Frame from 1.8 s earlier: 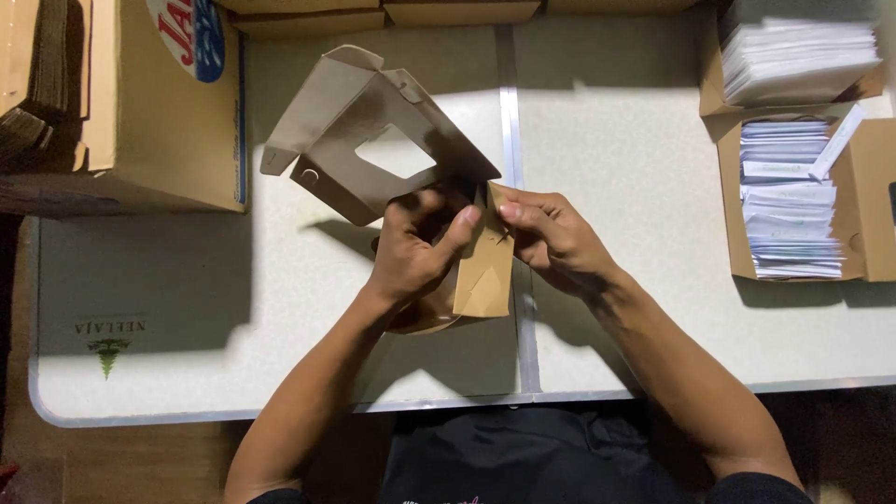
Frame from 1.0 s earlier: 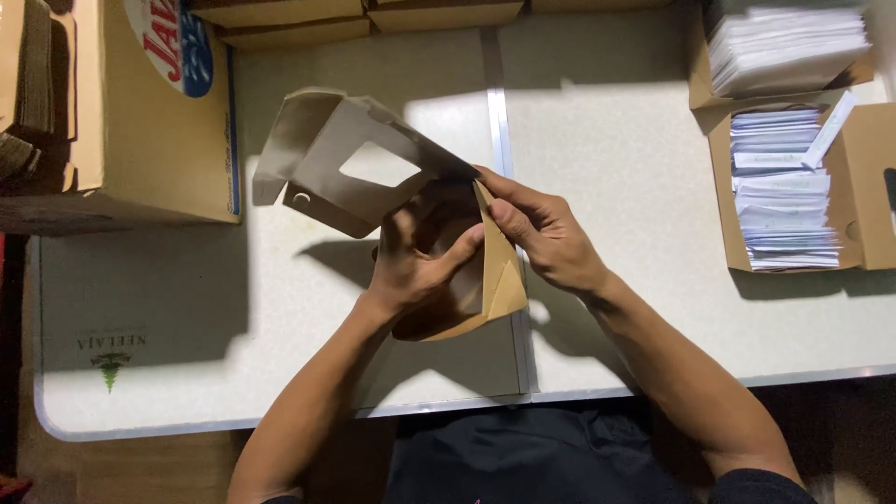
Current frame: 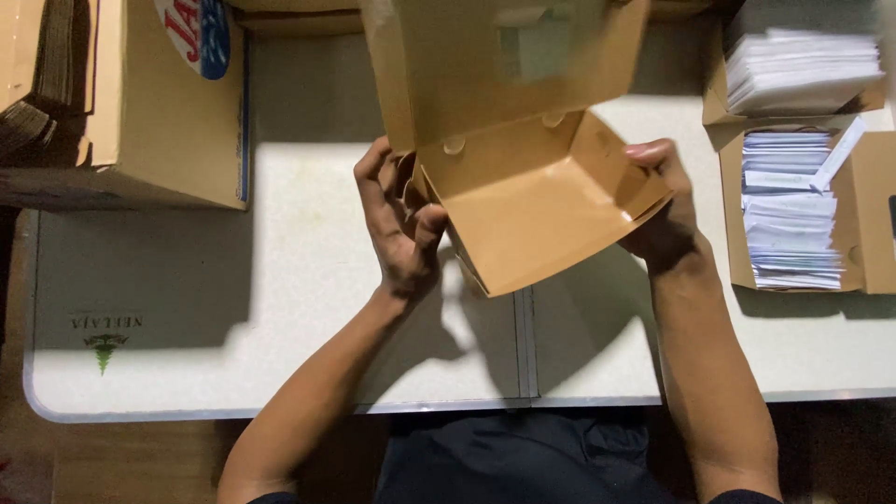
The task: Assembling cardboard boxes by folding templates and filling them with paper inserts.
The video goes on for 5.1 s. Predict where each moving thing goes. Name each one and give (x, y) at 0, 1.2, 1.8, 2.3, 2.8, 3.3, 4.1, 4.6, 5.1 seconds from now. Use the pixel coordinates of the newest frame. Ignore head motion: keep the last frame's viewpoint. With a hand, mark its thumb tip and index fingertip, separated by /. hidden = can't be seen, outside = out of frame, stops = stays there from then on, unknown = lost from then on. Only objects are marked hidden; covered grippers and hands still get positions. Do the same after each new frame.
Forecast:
brown cardboard box with window lid: (521, 147) (486, 189) (484, 199) (488, 201) (484, 206) (492, 200) (495, 192) (489, 191) (487, 186)
left hand: (439, 223)/(393, 144) (459, 213)/(440, 184) (449, 202)/(441, 178) (453, 217)/(453, 197) (445, 217)/(449, 205) (457, 213)/(463, 199) (463, 217)/(451, 193) (453, 207)/(452, 186) (457, 222)/(456, 200)
right hand: (656, 143)/(641, 143) (511, 191)/(496, 185) (502, 206)/(493, 191) (508, 183)/(498, 188) (506, 191)/(492, 200) (511, 181)/(511, 197) (509, 167)/(509, 186) (501, 174)/(504, 193) (494, 174)/(500, 198)

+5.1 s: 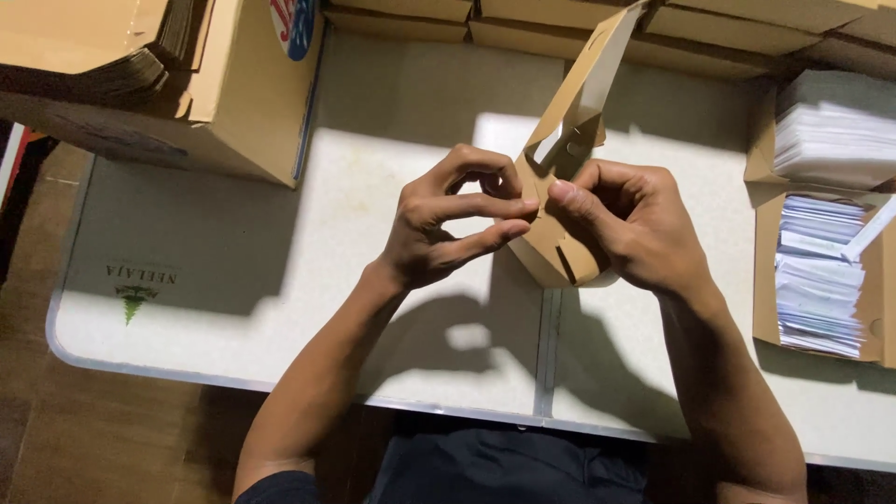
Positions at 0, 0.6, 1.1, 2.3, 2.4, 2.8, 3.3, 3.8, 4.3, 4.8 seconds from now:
brown cardboard box with window lid: (554, 203) (506, 248) (547, 272) (599, 225) (584, 210) (548, 239) (553, 250) stops
left hand: (522, 232)/(527, 210) (502, 229)/(465, 104) (502, 220)/(494, 148) (614, 353)/(643, 337) (572, 312)/(615, 292) (587, 335)/(587, 317) (624, 360)/(675, 356) (587, 305)/(613, 300) (592, 312)/(615, 303) (590, 312)/(617, 303)
right hand: (561, 193)/(560, 217) (528, 304)/(538, 309) (622, 262)/(606, 230) (739, 301)/(755, 297) (689, 281)/(708, 264) (639, 310)/(650, 282) (635, 322)/(644, 306) (629, 324)/(642, 307) (620, 318)/(629, 298) (619, 317)/(625, 295)

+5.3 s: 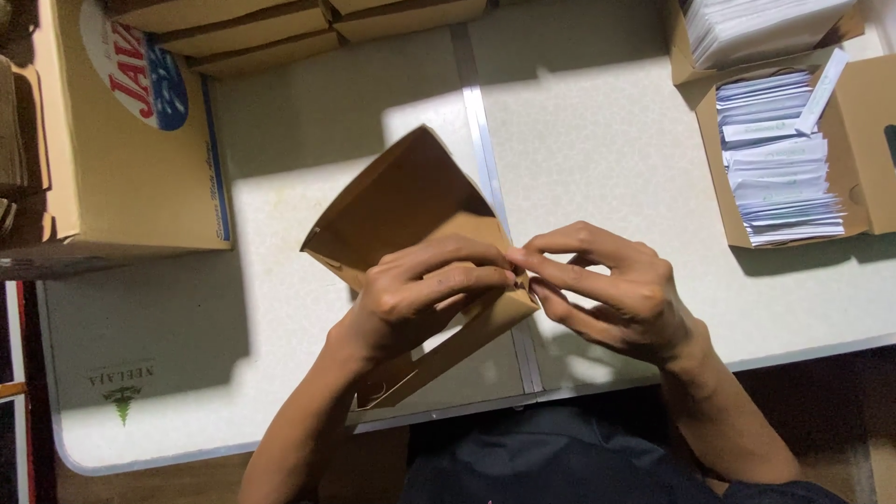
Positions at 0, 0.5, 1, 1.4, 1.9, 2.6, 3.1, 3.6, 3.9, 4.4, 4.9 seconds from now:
brown cardboard box with window lid: (423, 238) (387, 248) (424, 270) (474, 217) (429, 222) (402, 230) (420, 239) (434, 205) (437, 213) (451, 232) (459, 225)
left hand: (497, 287)/(510, 274) (494, 274)/(490, 254) (483, 284)/(486, 230) (457, 342)/(448, 244) (460, 278)/(443, 225) (457, 290)/(424, 284) (470, 335)/(449, 332) (466, 330)/(449, 315) (468, 328)/(456, 314) (481, 327)/(459, 307) (483, 331)/(458, 310)
right hand: (534, 291)/(518, 259) (510, 328)/(504, 270) (543, 296)/(543, 266) (645, 213)/(633, 215) (574, 262)/(573, 195) (495, 256)/(485, 240) (492, 305)/(491, 281) (490, 303)/(485, 272) (498, 294)/(496, 270) stops

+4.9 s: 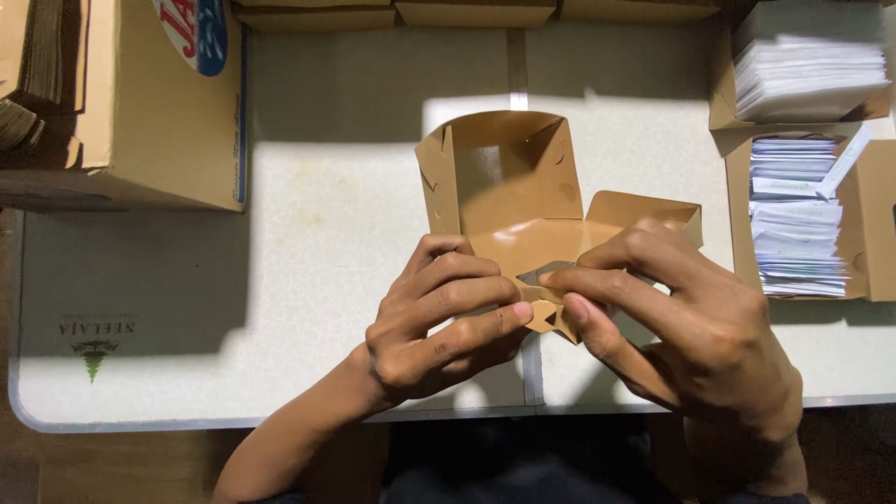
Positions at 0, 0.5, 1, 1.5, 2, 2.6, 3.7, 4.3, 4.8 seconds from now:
brown cardboard box with window lid: (532, 227) (546, 239) (543, 238) (549, 236) (545, 236) (547, 231) (535, 211) (527, 203) (518, 193)
left hand: (537, 338)/(526, 313) (534, 329)/(532, 311) (538, 327)/(527, 315) (540, 327)/(528, 317) (537, 354)/(525, 335) (540, 345)/(524, 329) (543, 354)/(528, 328) (538, 349)/(530, 319) (532, 344)/(528, 317)
right hand: (565, 303)/(560, 276) (563, 315)/(550, 285) (554, 314)/(544, 279) (564, 315)/(549, 280) (554, 318)/(541, 283) (548, 322)/(539, 289) (542, 334)/(539, 309) stops

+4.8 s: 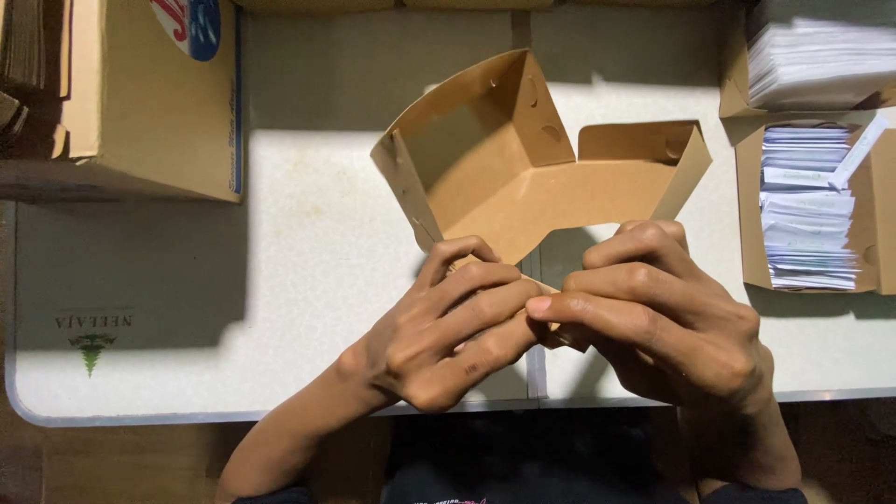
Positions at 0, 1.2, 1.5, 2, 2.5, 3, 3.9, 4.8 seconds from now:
brown cardboard box with window lid: (525, 182) (518, 211) (500, 179) (511, 185) (542, 248) (555, 212) (533, 210) (533, 211)
left hand: (539, 340)/(535, 312) (503, 329)/(516, 285) (476, 251)/(476, 226) (542, 294)/(546, 268) (430, 178)/(409, 152) (487, 200)/(484, 171) (486, 194)/(487, 194) (484, 193)/(487, 196)
right hand: (549, 327)/(544, 297) (499, 334)/(505, 297) (518, 328)/(612, 230) (515, 295)/(570, 194) (637, 222)/(621, 189) (672, 209)/(664, 180) (801, 98)/(821, 85) (840, 82)/(847, 74)

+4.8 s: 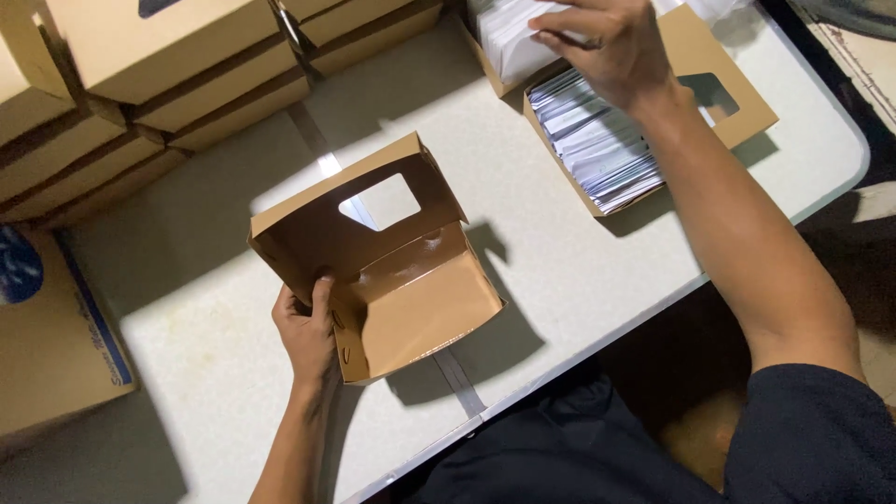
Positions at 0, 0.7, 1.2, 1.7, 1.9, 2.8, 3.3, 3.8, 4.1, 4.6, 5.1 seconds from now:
brown cardboard box with window lid: (381, 263) (383, 262) (393, 261) (333, 260) (345, 250) (355, 239) stops
white paper napkin: (529, 35) (503, 80) (467, 140) (382, 227) (402, 252) (378, 276) (387, 271) (398, 268) (396, 270) stops
narrow white paper sachet: (613, 71) (613, 71) (613, 71) (613, 71) (613, 71) (613, 71) (613, 71) (613, 71) (609, 70) (586, 77) (454, 184)
left hand: (327, 274)/(334, 273) (329, 273)/(334, 271) (329, 281)/(329, 268) (308, 281)/(278, 259) (306, 281)/(277, 259) (315, 287)/(319, 280) (315, 281)/(329, 282) (323, 271)/(327, 273) (321, 270)/(325, 269) (323, 270)/(327, 267) (317, 276)/(324, 280)

